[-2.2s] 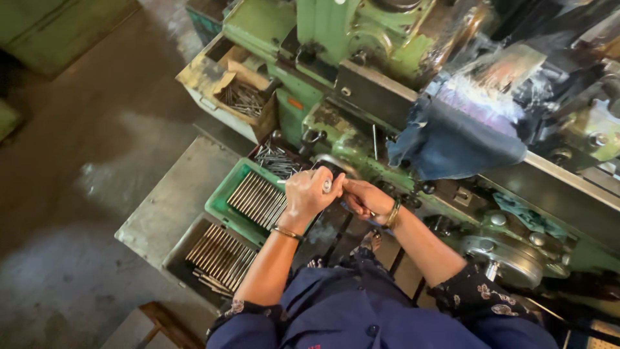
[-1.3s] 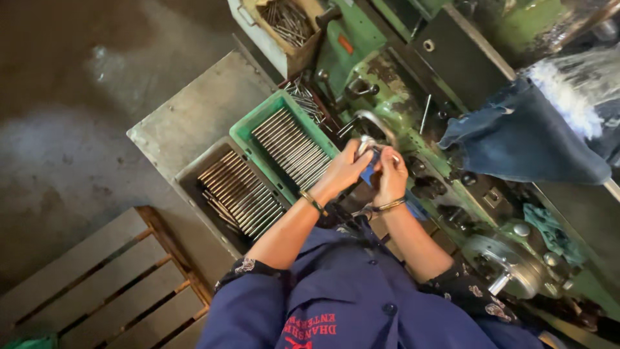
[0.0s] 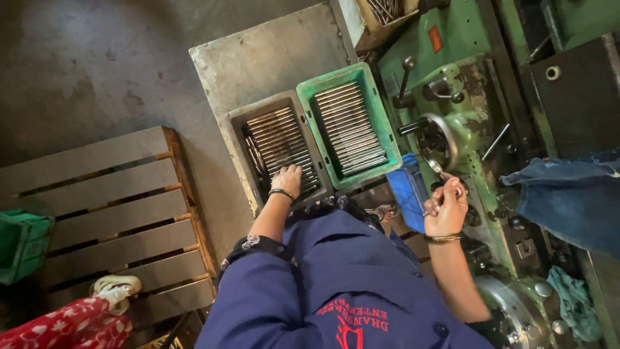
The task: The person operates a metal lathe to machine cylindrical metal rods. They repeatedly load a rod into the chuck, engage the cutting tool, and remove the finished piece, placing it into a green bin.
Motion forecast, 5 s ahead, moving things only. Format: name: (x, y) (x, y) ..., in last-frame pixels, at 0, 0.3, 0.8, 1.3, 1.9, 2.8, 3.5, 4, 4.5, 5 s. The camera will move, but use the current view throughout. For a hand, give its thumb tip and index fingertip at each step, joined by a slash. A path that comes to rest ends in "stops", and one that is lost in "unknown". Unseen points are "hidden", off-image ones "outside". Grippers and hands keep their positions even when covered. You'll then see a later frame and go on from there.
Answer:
steel rod: hidden hidden hidden hidden (455, 175) (454, 190) (488, 203) (521, 231) (525, 228) (381, 178)
ring-shaped steel lathe dog: (438, 169) (440, 173) (438, 177) (442, 183) (461, 176) (458, 194) (489, 244) hidden hidden hidden
left hand: (297, 180)/(301, 167) (304, 172)/(310, 159) (309, 175)/(311, 170) (298, 148)/(299, 136) (454, 155)/(472, 168) (460, 162)/(458, 197) (508, 252)/(499, 238) (524, 291)/(525, 289) (527, 292)/(530, 274) (389, 155)/(395, 158)
right hand: (456, 179)/(447, 181) (457, 185)/(449, 184) (457, 188)/(448, 187) (455, 199)/(454, 193) (473, 193)/(467, 186) (462, 213)/(465, 206) (474, 241)/(451, 245) (457, 260)/(454, 285) (492, 268)/(469, 278) (473, 275)/(457, 267)

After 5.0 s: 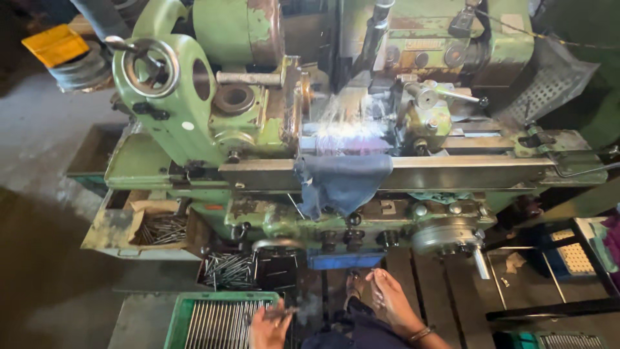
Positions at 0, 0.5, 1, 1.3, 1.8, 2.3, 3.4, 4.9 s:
steel rod: (275, 313) (266, 280) (302, 195) (364, 81) (364, 90) (364, 93) (365, 88) (354, 92)
steel rod: hidden hidden (354, 98) (354, 98) (354, 98) (354, 98) hidden (348, 114)
ring-shaped steel lathe dog: hidden (242, 283) (275, 185) (340, 71) (343, 90) (344, 94) (345, 91) (337, 96)
tailstock lever with black ball knob: (461, 96) (461, 96) (461, 96) (460, 87) (455, 88) (455, 92) (456, 91) (448, 95)
left hand: (258, 299)/(265, 292) (262, 279)/(256, 271) (301, 188)/(300, 185) (358, 68)/(361, 73) (357, 73)/(360, 81) (358, 77)/(360, 85) (356, 73)/(359, 81) (347, 80)/(346, 81)
right hand: (377, 271)/(368, 280) (372, 258)/(362, 264) (464, 142)/(460, 138) (480, 85)/(478, 85) (470, 87)/(474, 88) (471, 92)/(474, 94) (470, 90)/(473, 92) (464, 100)/(469, 106)

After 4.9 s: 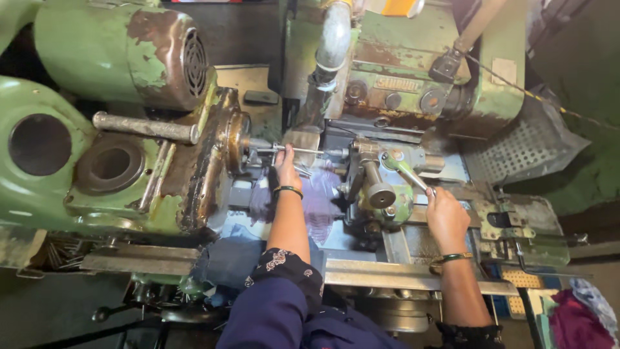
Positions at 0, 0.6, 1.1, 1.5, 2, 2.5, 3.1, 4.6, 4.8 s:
steel rod: (293, 168) (293, 166) (293, 166) (303, 167) (324, 169) (160, 260) outside outside outside
ring-shaped steel lathe dog: hidden hidden hidden hidden (301, 139) (161, 259) outside outside outside
tailstock lever with black ball knob: (412, 176) (413, 177) (419, 173) (431, 182) stops
left hand: (288, 137)/(290, 135) (287, 136)/(291, 134) (287, 137)/(288, 135) (292, 128)/(298, 129) (319, 145)/(315, 136) (177, 258)/(164, 254) outside outside outside
right hand: (429, 191)/(434, 197) (429, 187)/(435, 194) (435, 181)/(439, 183) (491, 231)/(484, 219) (437, 277)/(438, 275) (420, 288)/(422, 303) outside outside outside

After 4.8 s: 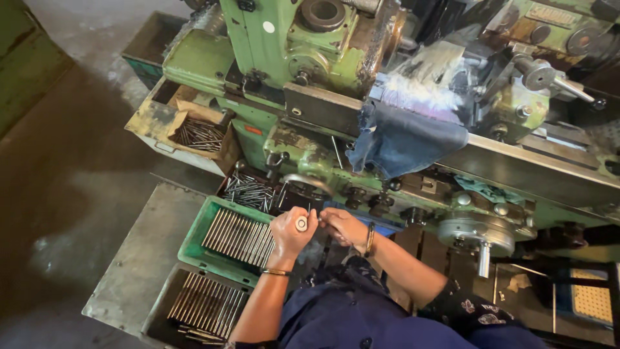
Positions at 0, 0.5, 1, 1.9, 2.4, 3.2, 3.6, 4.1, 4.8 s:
steel rod: (301, 224) (304, 228) (345, 201) (374, 225) (281, 241) (275, 251) stops
ring-shaped steel lathe dog: (302, 224) (310, 229) (358, 201) (434, 185) (424, 199) (400, 211) (398, 213) (395, 217) (417, 206)
small hex key: (310, 208) (323, 211) hidden hidden hidden (419, 249) (418, 253) (418, 255) hidden
left hand: (316, 211)/(306, 217) (324, 216)/(314, 223) (372, 192)/(365, 198) (394, 223)/(387, 220) (278, 237)/(280, 225) (250, 250)/(245, 242) (219, 278)/(215, 272) (212, 289)/(211, 282) (344, 201)/(348, 193)
right hand: (323, 212)/(324, 225) (329, 219)/(329, 229) (379, 193)/(374, 205) (446, 196)/(445, 191) (442, 203)/(439, 205) (418, 214)/(411, 215) (417, 216)/(409, 217) (414, 220)/(406, 221) (439, 211)/(430, 210)

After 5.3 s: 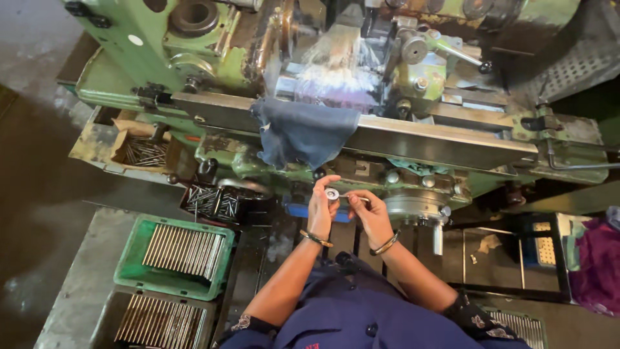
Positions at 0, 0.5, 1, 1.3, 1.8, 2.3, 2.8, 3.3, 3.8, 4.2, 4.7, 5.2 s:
steel rod: (330, 195) (337, 203) (313, 196) (328, 228) (320, 229) (302, 228) (262, 201) (239, 226) (253, 177) (238, 136) (328, 24) (341, 27)
ring-shaped steel lathe dog: (333, 194) (340, 203) (317, 196) (326, 202) (320, 201) (290, 190) (250, 175) (233, 195) (243, 154) (215, 124) (302, 20) (321, 24)
small hex key: hidden hidden (366, 208) (347, 205) (335, 205) (302, 180) (291, 168) (282, 156) (273, 146) hidden hidden hidden
tailstock lever with black ball knob: (464, 56) (464, 56) (464, 56) (464, 56) (464, 56) (464, 56) (464, 56) (464, 56) (464, 56) (464, 56) (449, 51) (445, 61)
left hand: (317, 187)/(336, 181) (328, 190)/(343, 199) (295, 177)/(321, 194) (306, 183)/(331, 200) (304, 182)/(326, 200) (290, 179)/(301, 193) (268, 163)/(262, 170) (238, 187)/(236, 198) (255, 147)/(251, 153) (213, 112)/(222, 116) (321, 11)/(325, 14) (336, 3)/(337, 8)
right hand: (352, 197)/(346, 196) (363, 208)/(351, 211) (369, 208)/(360, 212) (350, 208)/(351, 200) (345, 206)/(338, 200) (306, 186)/(302, 174) (277, 164)/(285, 155) (245, 190)/(249, 188) (257, 143)/(262, 146) (321, 64)/(323, 66) (460, 47)/(467, 53) (455, 63)/(461, 71)

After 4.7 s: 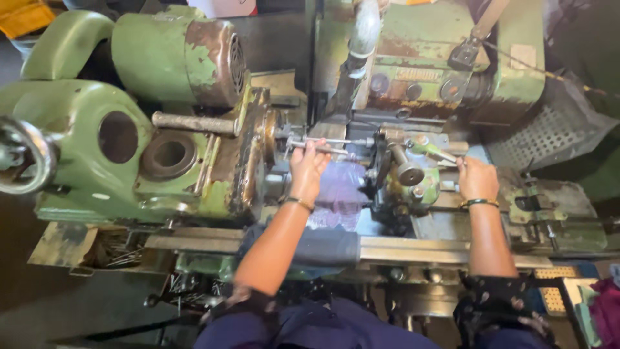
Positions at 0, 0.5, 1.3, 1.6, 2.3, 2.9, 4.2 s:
steel rod: (327, 141) (327, 141) (323, 160) (318, 161) (319, 158) (324, 162) outside
steel rod: (318, 147) (329, 139) (328, 142) (326, 143) (328, 140) (326, 141) hidden
ring-shaped steel lathe dog: (304, 135) (304, 135) (303, 154) (301, 155) hidden hidden (180, 335)
ring-shaped steel lathe dog: (290, 146) (309, 138) (308, 143) (308, 142) (306, 141) (305, 144) hidden
tailstock lever with black ball knob: (442, 154) (439, 161) (439, 158) (439, 159) (438, 161) (456, 163) (456, 163)
left hand: (310, 138)/(314, 137) (322, 117)/(323, 121) (317, 127)/(318, 128) (316, 128)/(312, 131) (315, 128)/(319, 126) (316, 131)/(324, 133) (174, 341)/(168, 328)
right hand: (455, 156)/(463, 160) (452, 169)/(458, 174) (455, 169)/(461, 175) (454, 170)/(461, 175) (454, 172)/(461, 176) (597, 281)/(579, 268) (364, 268)/(355, 260)

